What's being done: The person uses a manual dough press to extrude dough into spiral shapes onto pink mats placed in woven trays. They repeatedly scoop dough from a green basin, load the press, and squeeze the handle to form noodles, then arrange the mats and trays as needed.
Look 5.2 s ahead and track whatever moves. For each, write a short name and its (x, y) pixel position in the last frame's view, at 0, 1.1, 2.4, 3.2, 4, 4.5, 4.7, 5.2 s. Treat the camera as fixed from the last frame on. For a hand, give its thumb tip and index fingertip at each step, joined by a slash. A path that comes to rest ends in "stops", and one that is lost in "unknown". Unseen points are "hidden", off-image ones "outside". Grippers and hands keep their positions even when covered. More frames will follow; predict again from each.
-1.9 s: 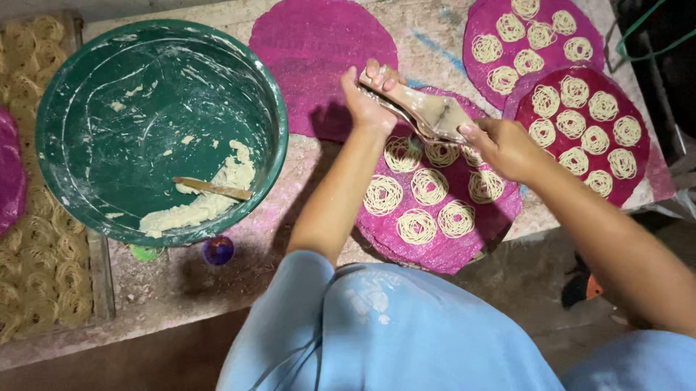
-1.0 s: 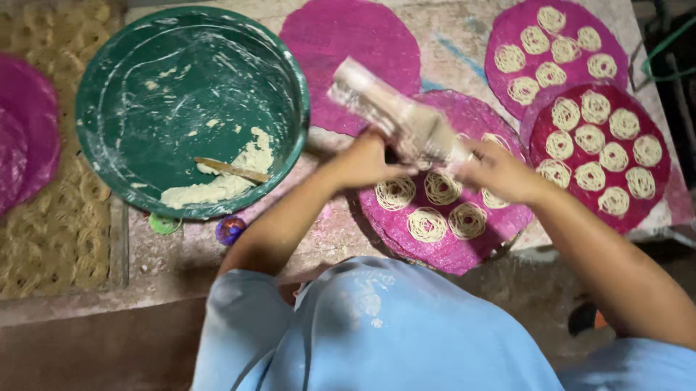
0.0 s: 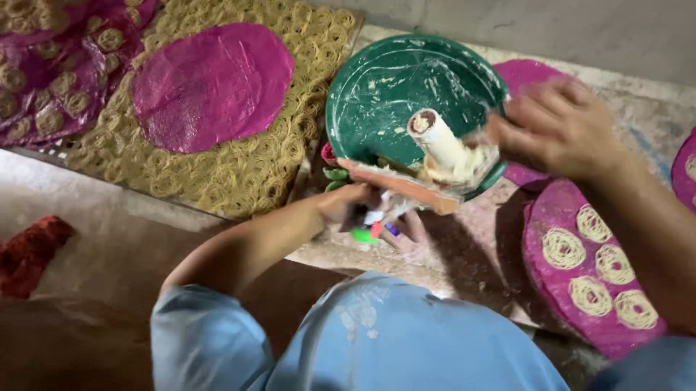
wooden dough press: (424, 174) (382, 142) (390, 140) (361, 129) (355, 144) (357, 145) (359, 143) (354, 120)
wooden spatula: (398, 167) (458, 119) (451, 134) (438, 158) (442, 162) (434, 180) (416, 192) (426, 195)
left hand: (377, 199)/(388, 203) (352, 174)/(368, 166) (393, 164)/(401, 111) (380, 140)/(349, 97) (381, 153)/(362, 121) (384, 150)/(364, 114) (385, 143)/(364, 108) (376, 125)/(360, 86)
right hand: (506, 132)/(499, 120) (489, 158)/(483, 135) (467, 157)/(467, 160) (465, 175)/(454, 166) (469, 170)/(456, 166) (467, 197)/(454, 190) (430, 212)/(425, 199) (448, 205)/(442, 197)

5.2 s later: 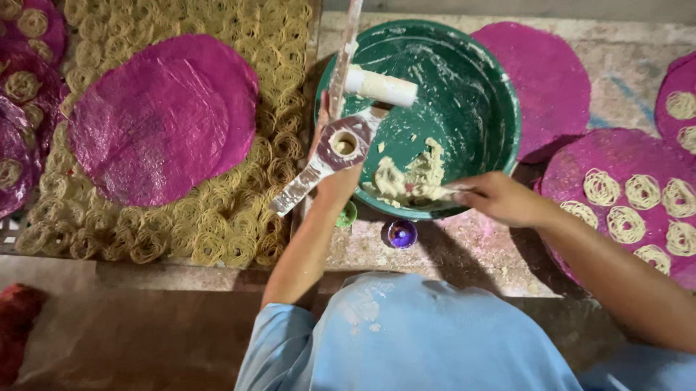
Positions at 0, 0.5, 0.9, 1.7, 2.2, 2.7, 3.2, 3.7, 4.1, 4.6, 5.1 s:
wooden dough press: (344, 130) (393, 140) (380, 140) (384, 98) (382, 80) (497, 236) (628, 230) outside (625, 222) (640, 218) (614, 202)
wooden spatula: (433, 192) (424, 153) (421, 149) (426, 113) (428, 165) stops
woven tray with pink mat: (624, 215) (624, 215) (624, 215) (624, 215) (624, 215) (624, 215) (624, 215) (597, 216) (620, 222) stops
left hand: (368, 130)/(345, 94) (411, 155)/(417, 121) (386, 148)/(390, 120) (390, 110)/(389, 45) (382, 134)/(382, 118) (474, 252)/(485, 227) (604, 268)/(599, 240) (516, 173)/(511, 154) (492, 223)/(488, 206) (575, 146)/(598, 140) (542, 129)/(556, 135)
right hand: (457, 197)/(447, 188) (467, 156)/(448, 150) (487, 151)/(460, 133) (447, 148)/(445, 121) (446, 174)/(445, 153) (629, 254)/(576, 212) outside/(619, 240) outside/(665, 259) (660, 282)/(623, 260) (686, 243)/(627, 270) (656, 230)/(632, 264)

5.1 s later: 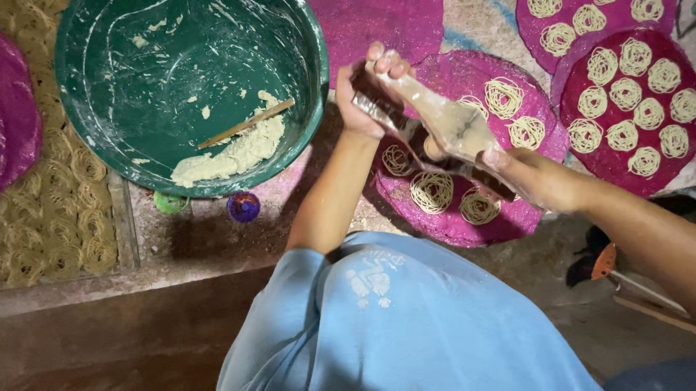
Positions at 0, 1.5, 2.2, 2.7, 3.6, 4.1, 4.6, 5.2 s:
wooden dough press: (446, 133) (470, 96) (451, 58) (452, 52) (498, 51) (494, 36) (500, 25) (501, 37)
left hand: (355, 58)/(369, 64) (368, 3)/outside outside outside outside outside outside (456, 61)/(456, 37)
right hand: (490, 155)/(484, 194) (516, 110)/(486, 153) (489, 80)/(489, 119) (494, 66)/(490, 102) (536, 67)/(526, 108) (529, 53)/(527, 85) (538, 46)/(533, 63) (550, 57)/(523, 93)

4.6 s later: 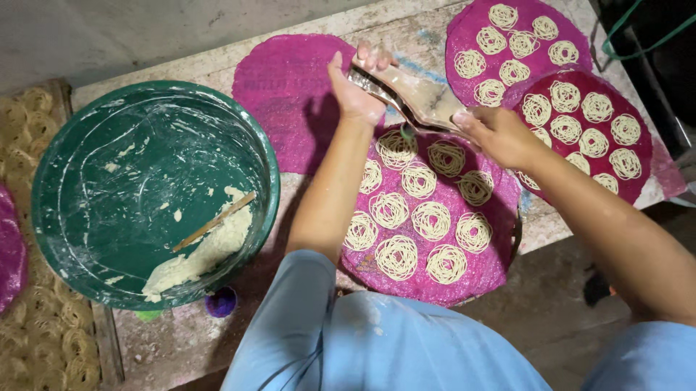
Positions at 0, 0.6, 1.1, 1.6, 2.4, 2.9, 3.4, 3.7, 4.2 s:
wooden dough press: (424, 102) (429, 110) (180, 285) (139, 340) (242, 169) (424, 128) (415, 123) (406, 120) (419, 106)
left hand: (338, 49)/(364, 58) (396, 134)/(393, 112) (230, 262)/(212, 248) (177, 313)/(141, 312) (278, 199)/(256, 166) (332, 64)/(358, 80) (347, 71)/(357, 88) (339, 65)/(346, 84) (363, 77)/(401, 97)
right hand: (460, 115)/(465, 125) (472, 124)/(461, 153) (383, 154)/(403, 128) (399, 138)/(404, 125) (346, 178)/(318, 170) (469, 137)/(469, 170) (450, 128)/(458, 150) (439, 126)/(449, 149) (457, 116)/(465, 136)

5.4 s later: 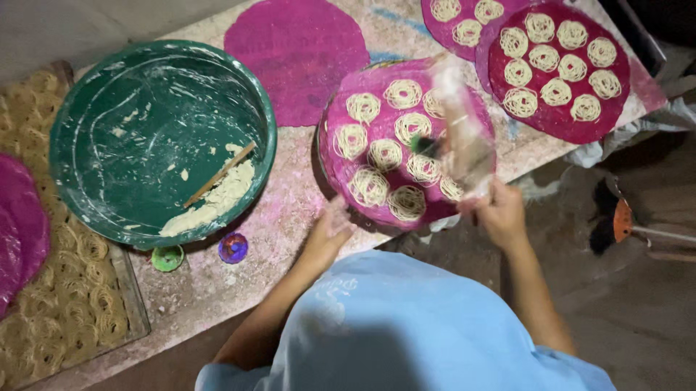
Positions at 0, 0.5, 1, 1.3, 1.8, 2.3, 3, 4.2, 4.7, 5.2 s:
wooden dough press: (462, 136) (349, 299) (299, 210) (284, 192) (230, 217) (183, 234) (126, 198) (131, 200) (157, 187) (118, 185)
wooden spatula: (220, 175) (220, 175) (220, 175) (220, 175) (220, 175) (220, 175) (239, 173) (244, 219) (224, 165) (152, 173)
small dough spiral: (369, 187) (369, 187) (369, 187) (369, 187) (371, 190) (332, 153) hidden hidden hidden hidden
left hand: (351, 227)/(339, 193) (354, 286)/(361, 267) (238, 253)/(261, 221) (286, 234)/(297, 231) (256, 251)/(265, 244) (222, 254)/(222, 241) (157, 207)/(153, 204) (158, 193)/(135, 181) (169, 206)/(153, 174) (140, 202)/(113, 177)
right hand: (462, 196)/(470, 196) (411, 289)/(402, 242) (395, 139)/(397, 134) (362, 159)/(342, 131) (377, 194)/(374, 188) (345, 161)/(331, 146) (255, 163)/(247, 152) (250, 225)/(240, 210) (227, 165)/(224, 155) (174, 161)/(169, 146)

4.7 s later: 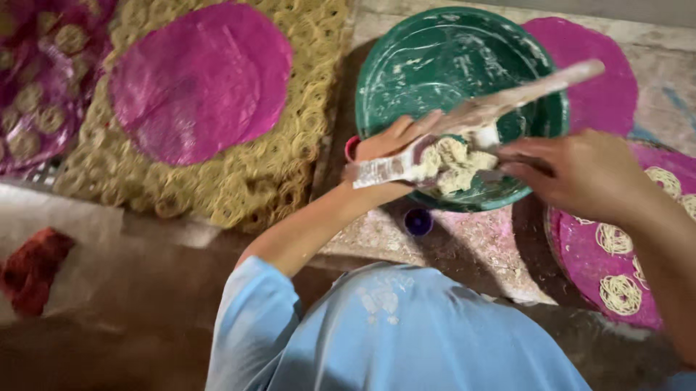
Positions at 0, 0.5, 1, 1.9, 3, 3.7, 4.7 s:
wooden dough press: (435, 150) (395, 125) (401, 100) (427, 90) (684, 258) (644, 247) (627, 218)
wooden spatula: (484, 161) (454, 140) (441, 98) (444, 171) stops
left hand: (429, 171)/(444, 138) (398, 149)/(398, 117) (406, 121)/(401, 98) (415, 138)/(417, 125) (672, 285)/outside (553, 175)/(572, 188) (531, 191)/(541, 198)
right hand: (514, 171)/(507, 158) (538, 157)/(526, 137) (485, 140)/(483, 111) (503, 161)/(500, 131) outside/(672, 297) (684, 269)/(673, 303) (677, 249)/(655, 262)

